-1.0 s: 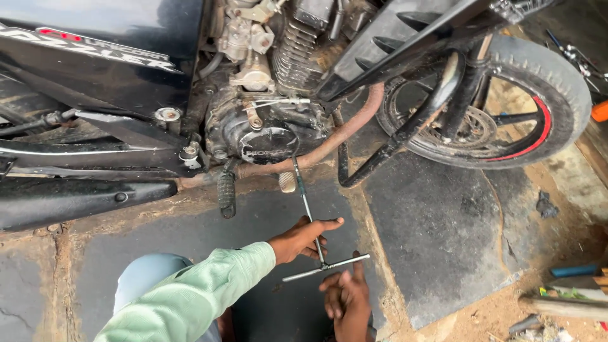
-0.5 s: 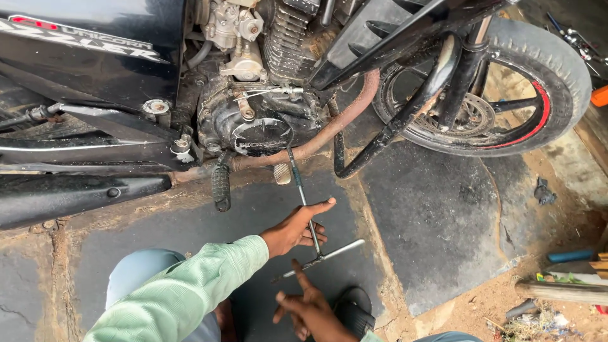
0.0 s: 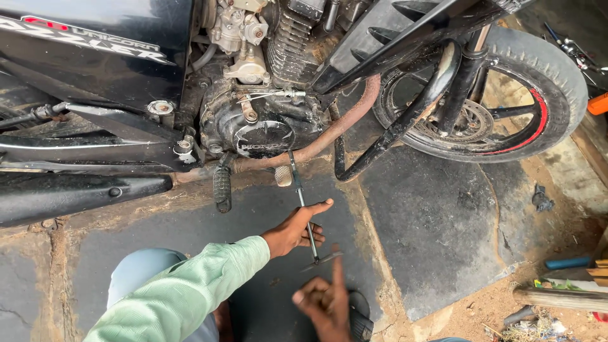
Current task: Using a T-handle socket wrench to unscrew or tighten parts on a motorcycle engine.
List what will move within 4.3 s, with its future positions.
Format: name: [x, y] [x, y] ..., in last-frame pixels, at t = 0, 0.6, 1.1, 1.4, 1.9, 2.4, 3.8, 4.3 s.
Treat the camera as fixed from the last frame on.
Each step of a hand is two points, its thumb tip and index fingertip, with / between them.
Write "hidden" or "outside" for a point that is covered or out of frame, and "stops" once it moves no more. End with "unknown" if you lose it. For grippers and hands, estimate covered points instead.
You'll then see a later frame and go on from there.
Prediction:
left hand: [329, 202]/[321, 210] [327, 200]/[318, 207] [345, 219]/[331, 229] [341, 216]/[329, 221] [338, 216]/[329, 220] [336, 214]/[326, 220] [333, 212]/[321, 218] [330, 207]/[320, 214]
right hand: [301, 289]/[339, 256] [308, 267]/[307, 268] [330, 261]/[332, 244] [292, 289]/[308, 257] [318, 269]/[343, 254] [280, 293]/[299, 270] [296, 282]/[331, 253] [303, 276]/[330, 264]

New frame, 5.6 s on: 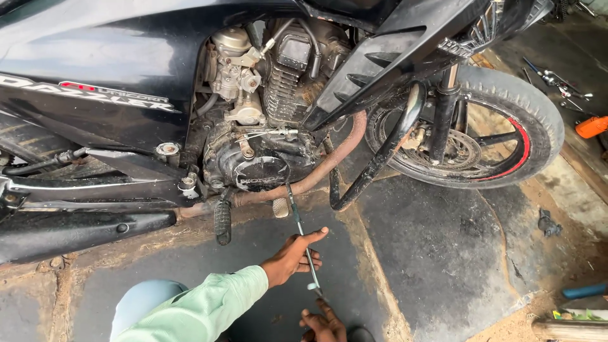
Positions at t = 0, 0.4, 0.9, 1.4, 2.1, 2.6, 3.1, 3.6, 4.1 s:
right hand: [306, 313]/[318, 305] [336, 292]/[330, 297] [312, 299]/[330, 275] [289, 319]/[315, 301] [285, 327]/[310, 307] [283, 329]/[303, 296] [313, 303]/[340, 292] [280, 329]/[300, 302] [324, 293]/[320, 289]

